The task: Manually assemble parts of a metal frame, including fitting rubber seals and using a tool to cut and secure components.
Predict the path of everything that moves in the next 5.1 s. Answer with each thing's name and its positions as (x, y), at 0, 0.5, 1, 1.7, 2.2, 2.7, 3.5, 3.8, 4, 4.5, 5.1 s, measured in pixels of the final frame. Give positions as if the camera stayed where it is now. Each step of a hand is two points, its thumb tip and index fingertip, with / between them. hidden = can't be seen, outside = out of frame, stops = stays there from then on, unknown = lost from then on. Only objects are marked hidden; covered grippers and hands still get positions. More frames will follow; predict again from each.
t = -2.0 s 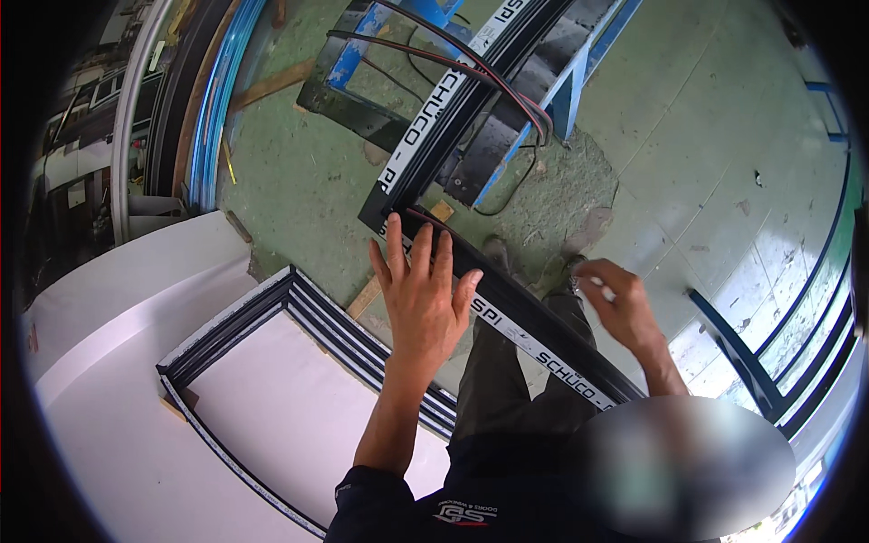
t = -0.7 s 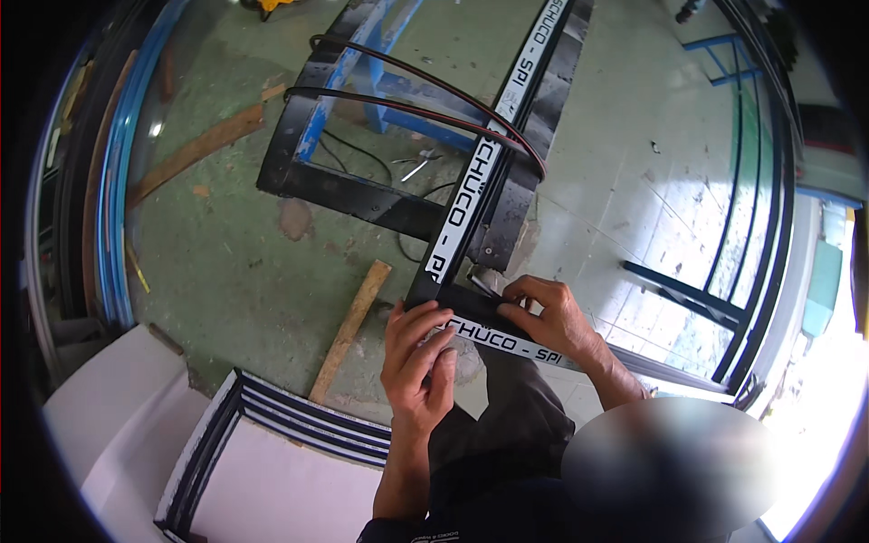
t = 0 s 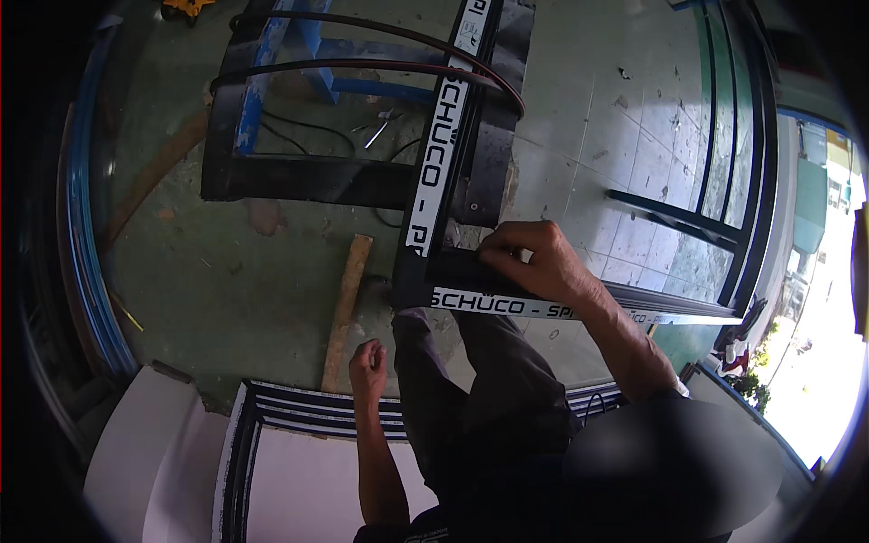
metal cutting shears: (376, 126) (376, 126) (376, 126) (355, 166) (306, 385) (734, 318) (697, 183) (655, 166) (626, 185) (581, 222) (581, 216)
black rubber seal strip: (482, 258) (503, 274) (503, 274) (503, 274) (503, 274) (503, 274) (487, 264) (540, 238) (539, 234) (540, 225) (532, 223)
left hand: (383, 349)/(378, 343) (436, 379)/(404, 376) (420, 395)/(404, 400) (395, 383)/(376, 386) (325, 389)/(325, 394) (499, 331)/(466, 302) (457, 277)/(450, 292) (522, 244)/(516, 233) (524, 234)/(518, 220) (528, 220)/(526, 222) (525, 220)/(523, 234)
right hand: (491, 259)/(485, 250) (410, 366)/(408, 357) (393, 143)/(398, 154) (381, 168)/(381, 175) (359, 414)/(352, 395) (702, 320)/(657, 260) (696, 233)/(640, 187) (650, 219)/(603, 159) (622, 235)/(581, 176) (573, 263)/(551, 193) (574, 257)/(554, 190)

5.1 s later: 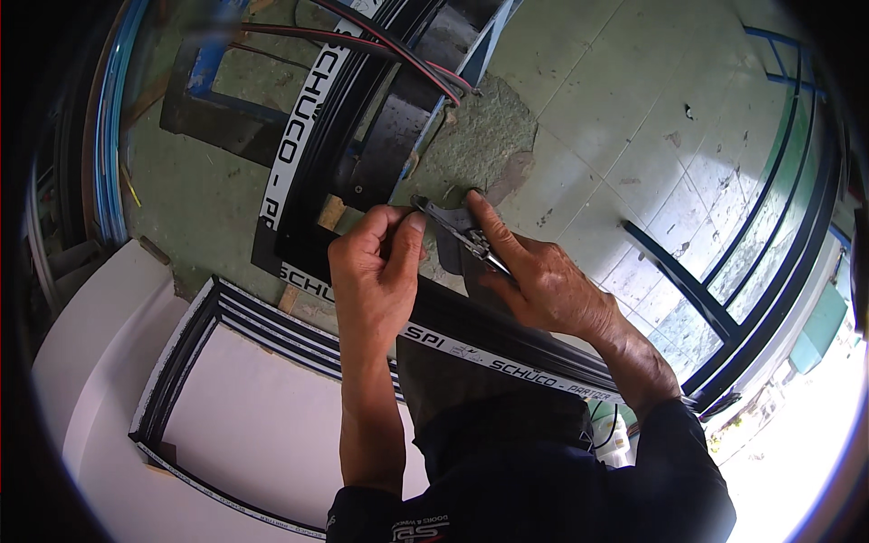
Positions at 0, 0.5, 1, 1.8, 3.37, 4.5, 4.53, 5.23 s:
metal cutting shears: (466, 236) (466, 235) (459, 241) (619, 248) (356, 139) hidden hidden hidden
black rubber seal strip: (411, 224) (411, 222) (403, 235) (406, 285) hidden (398, 284) (395, 286) (434, 303)
left hand: (421, 217)/(418, 232) (418, 216)/(416, 235) (401, 223)/(400, 237) (380, 237)/(349, 195) (381, 336)/(372, 328) (347, 277)/(320, 250) (345, 277)/(318, 249) (331, 271)/(309, 246)
right hand: (486, 278)/(476, 192) (485, 276)/(473, 192) (474, 284)/(467, 199) (583, 270)/(593, 199) (376, 224)/(378, 229) (407, 261)/(423, 244) (407, 261)/(421, 245) (440, 269)/(443, 254)

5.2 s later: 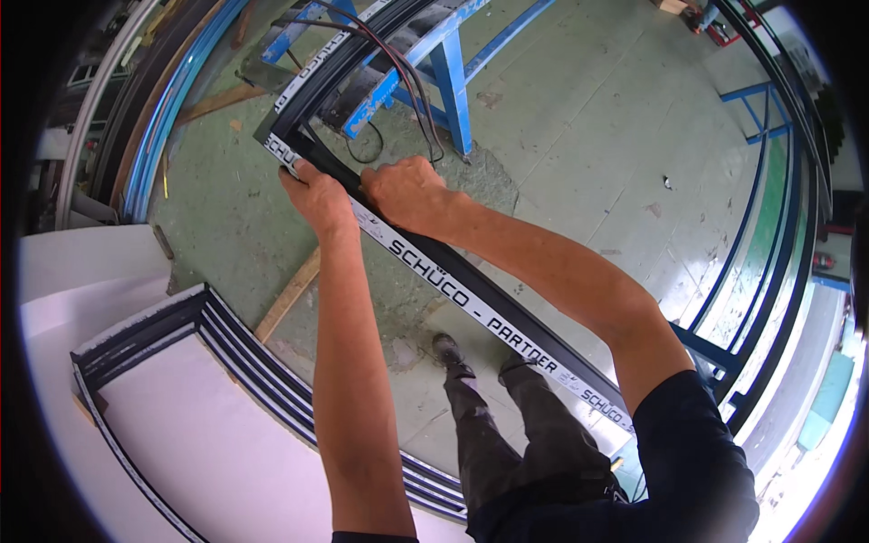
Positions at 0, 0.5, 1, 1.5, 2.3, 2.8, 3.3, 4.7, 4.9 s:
black rubber seal strip: (353, 179) (373, 200) (356, 185) (352, 179) (390, 209) (399, 217) (378, 201) (360, 185) (381, 201)
right hand: (374, 195)/(380, 189) (381, 202)/(400, 197) (373, 188)/(378, 188) (371, 191)/(378, 190) (398, 215)/(417, 213) (408, 221)/(424, 218) (392, 207)/(398, 205) (365, 191)/(376, 189) (386, 207)/(404, 204)

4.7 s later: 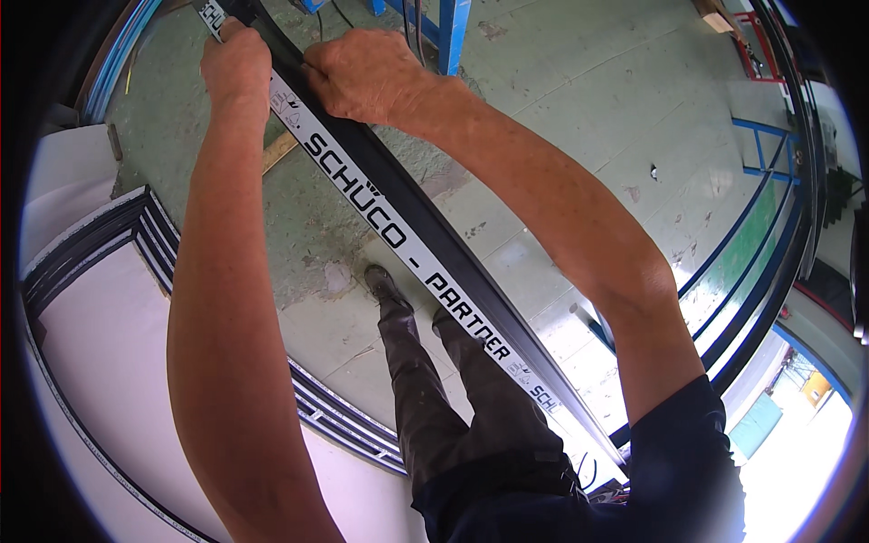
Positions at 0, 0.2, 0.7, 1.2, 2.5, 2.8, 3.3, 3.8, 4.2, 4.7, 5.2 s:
black rubber seal strip: (299, 60) (319, 80) (365, 128) (338, 101) (313, 72) (279, 35) (290, 57) (395, 163) (406, 179) (381, 151) (285, 38)
right hand: (310, 75)/(327, 78) (332, 98)/(357, 99) (380, 151)/(405, 152) (351, 118)/(381, 120) (327, 88)/(342, 87) (291, 43)/(292, 28) (308, 75)/(329, 64) (411, 191)/(443, 193) (420, 200)/(447, 202) (404, 175)/(423, 174) (291, 39)/(314, 22)

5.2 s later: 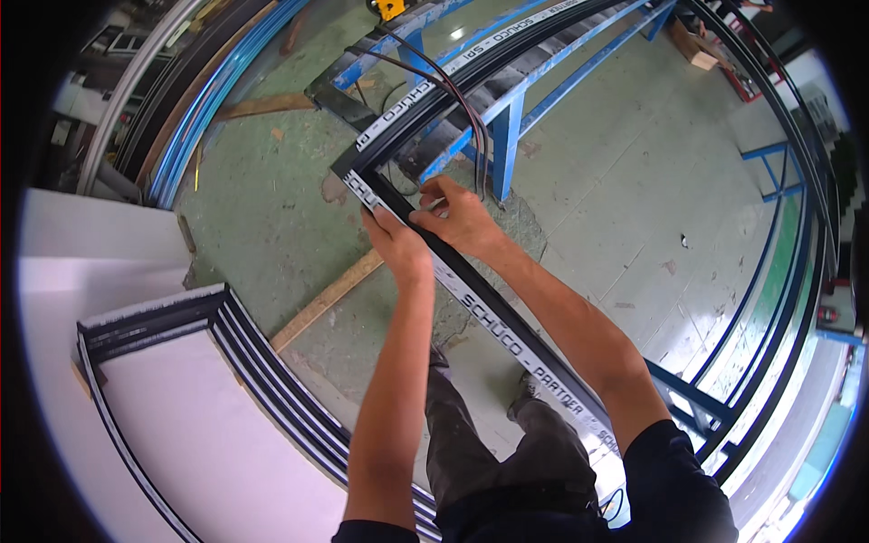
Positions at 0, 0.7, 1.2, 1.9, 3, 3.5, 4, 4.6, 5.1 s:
black rubber seal strip: (410, 212) (390, 204) (394, 202) (389, 192) (402, 198) (396, 202) (397, 199) stops
left hand: (373, 208)/(371, 197) (362, 166)/(370, 155) (383, 187)/(381, 185) (384, 182)/(385, 183) (387, 184)/(390, 179) (384, 184)/(387, 174) (387, 186)/(390, 176) stops
right hand: (417, 215)/(427, 199) (400, 210)/(407, 209) (397, 210)/(405, 210) (394, 203)/(397, 195) (469, 230)/(469, 247) (476, 238)/(470, 257) stops

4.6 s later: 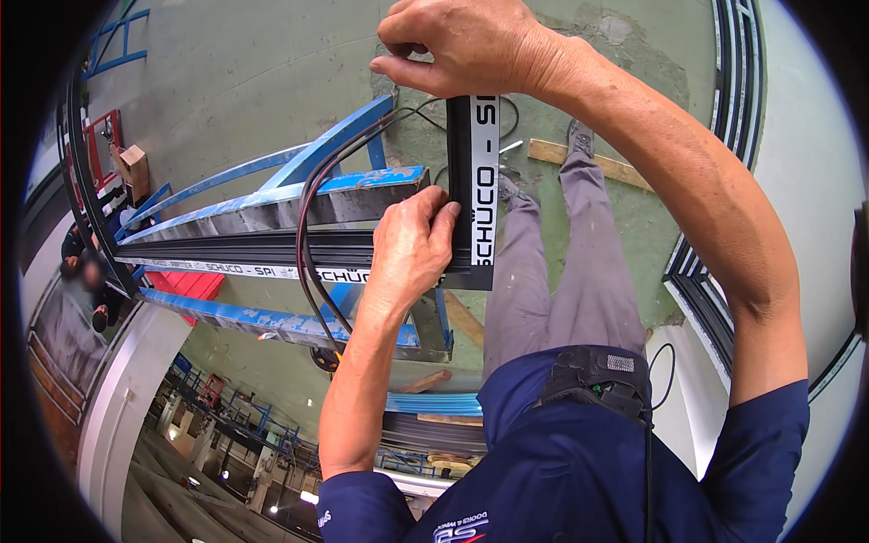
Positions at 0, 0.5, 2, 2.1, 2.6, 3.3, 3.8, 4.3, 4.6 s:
black rubber seal strip: (456, 190) (455, 190) (461, 178) (459, 176) (479, 163) (487, 137) (464, 158) stops
left hand: (455, 208)/(446, 216) (455, 204)/(449, 217) (458, 184)/(456, 200) (459, 189)/(459, 206) (466, 182)/(465, 188) (469, 169)/(465, 181) (463, 167)/(464, 187) (461, 164)/(463, 194) (457, 164)/(453, 194)
right hand: (400, 59)/(430, 46) (397, 60)/(427, 48) (390, 65)/(433, 54) (391, 62)/(432, 51) (398, 63)/(450, 46) (403, 57)/(449, 41) (385, 63)/(434, 48) (383, 68)/(441, 50) (386, 62)/(433, 49)

